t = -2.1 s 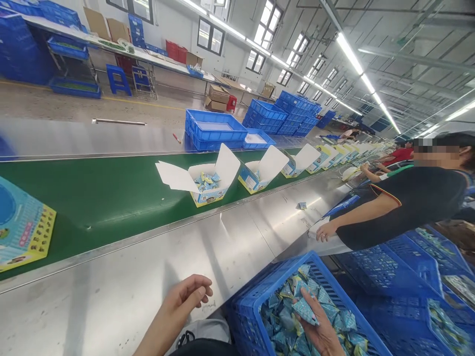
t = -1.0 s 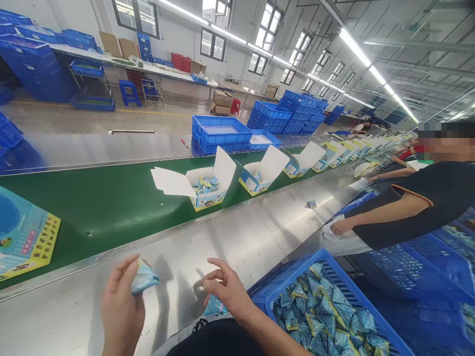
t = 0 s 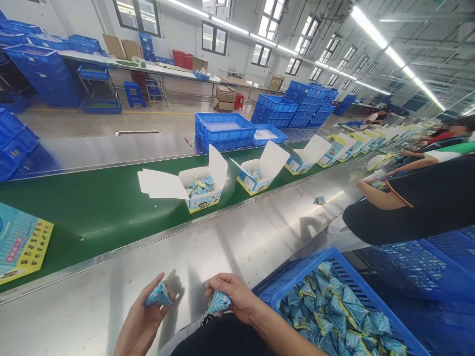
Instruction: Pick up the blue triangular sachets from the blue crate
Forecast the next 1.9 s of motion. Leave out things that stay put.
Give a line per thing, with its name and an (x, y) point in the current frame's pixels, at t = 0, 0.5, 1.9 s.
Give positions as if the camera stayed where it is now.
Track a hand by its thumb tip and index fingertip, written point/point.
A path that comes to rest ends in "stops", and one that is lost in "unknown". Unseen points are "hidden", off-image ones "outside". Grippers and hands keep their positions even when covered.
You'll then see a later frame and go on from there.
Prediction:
blue triangular sachet: (158, 296) hidden (242, 238)
blue triangular sachet: (219, 303) (250, 257) (264, 247)
right hand: (212, 275)/(211, 282) (245, 253)/(244, 252) (258, 239)/(253, 237)

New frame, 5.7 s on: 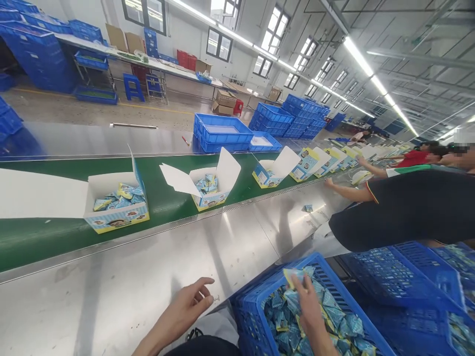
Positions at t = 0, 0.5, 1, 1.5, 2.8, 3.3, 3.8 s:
blue triangular sachet: (295, 278) (203, 268) (162, 254) (179, 250) (220, 230) (265, 227) hidden
blue triangular sachet: hidden (215, 274) (252, 257) (275, 233) (283, 223) (282, 242) (287, 214)
left hand: (214, 293)/(216, 285) (208, 250)/(207, 248) (163, 241)/(158, 241) (186, 238)/(182, 242) (224, 222)/(217, 225) (271, 223)/(264, 219) (275, 210)/(262, 204)
right hand: (298, 275)/(299, 273) (205, 286)/(202, 252) (248, 250)/(247, 247) (275, 224)/(277, 225) (281, 223)/(275, 217) (281, 229)/(262, 231) (285, 204)/(283, 206)

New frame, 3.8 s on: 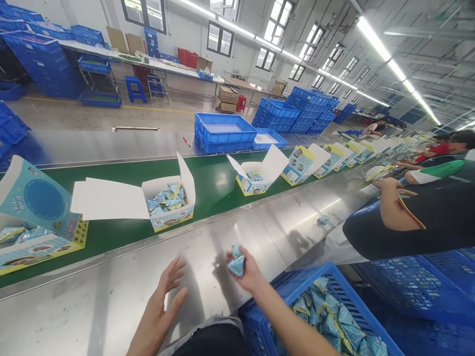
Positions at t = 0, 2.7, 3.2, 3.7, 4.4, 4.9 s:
blue triangular sachet: hidden hidden hidden (358, 249) (259, 232) (263, 227)
blue triangular sachet: hidden hidden hidden (368, 259) (306, 235) (327, 220)
left hand: (184, 283)/(179, 259) (266, 265)/(261, 261) (281, 256)/(275, 254) (305, 248)/(296, 244) (271, 224)/(254, 225) (269, 223)/(253, 217)

